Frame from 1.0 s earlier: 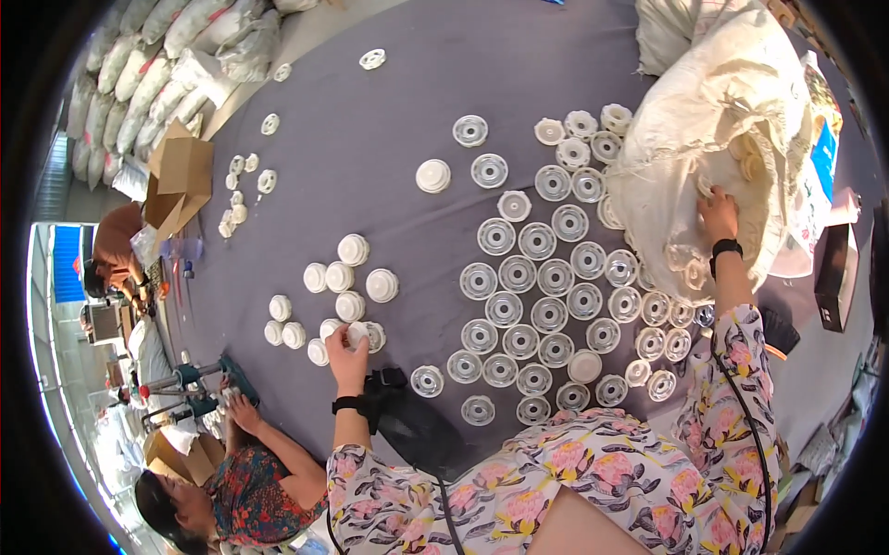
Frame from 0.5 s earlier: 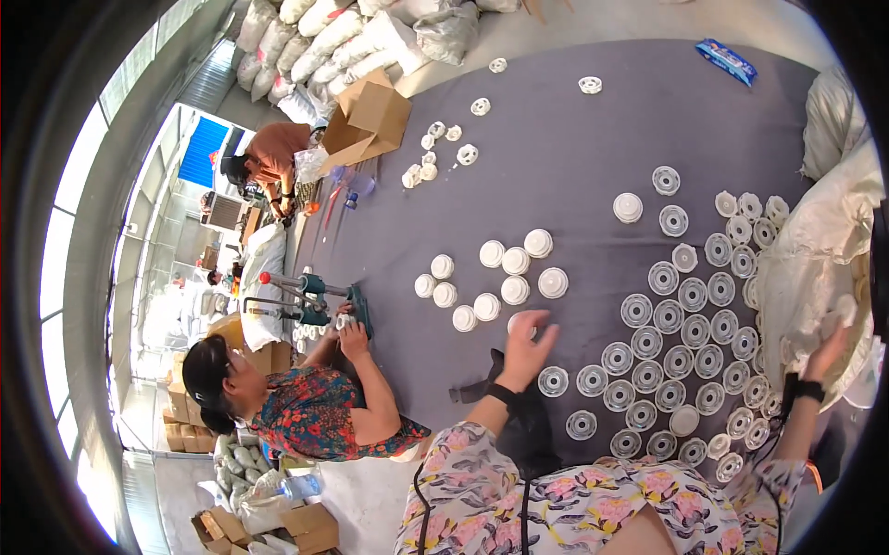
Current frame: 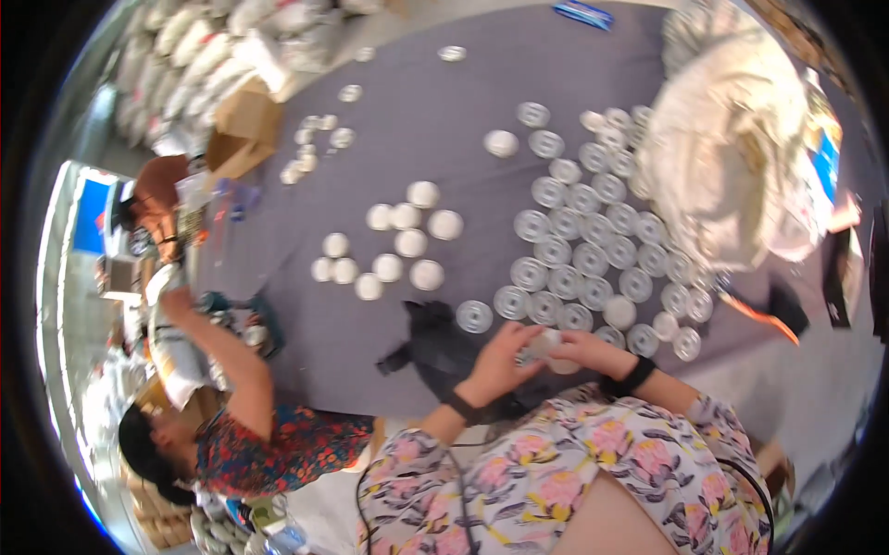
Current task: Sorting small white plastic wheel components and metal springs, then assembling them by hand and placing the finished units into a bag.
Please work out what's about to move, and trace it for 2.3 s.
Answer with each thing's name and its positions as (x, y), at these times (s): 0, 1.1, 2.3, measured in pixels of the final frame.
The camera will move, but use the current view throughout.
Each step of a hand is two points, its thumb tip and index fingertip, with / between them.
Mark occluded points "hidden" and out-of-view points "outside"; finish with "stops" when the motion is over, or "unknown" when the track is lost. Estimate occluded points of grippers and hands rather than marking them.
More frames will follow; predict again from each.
handful of white plastic wheel caps: (564, 359) (561, 366) (550, 349)
white plastic wheel cap: (543, 344) hidden (480, 312)
left hand: (539, 358)/(539, 326) (523, 386)/(523, 379) (484, 325)/(474, 301)
right hand: (551, 351)/(543, 348) (549, 356)/(550, 360) (540, 332)/(537, 336)

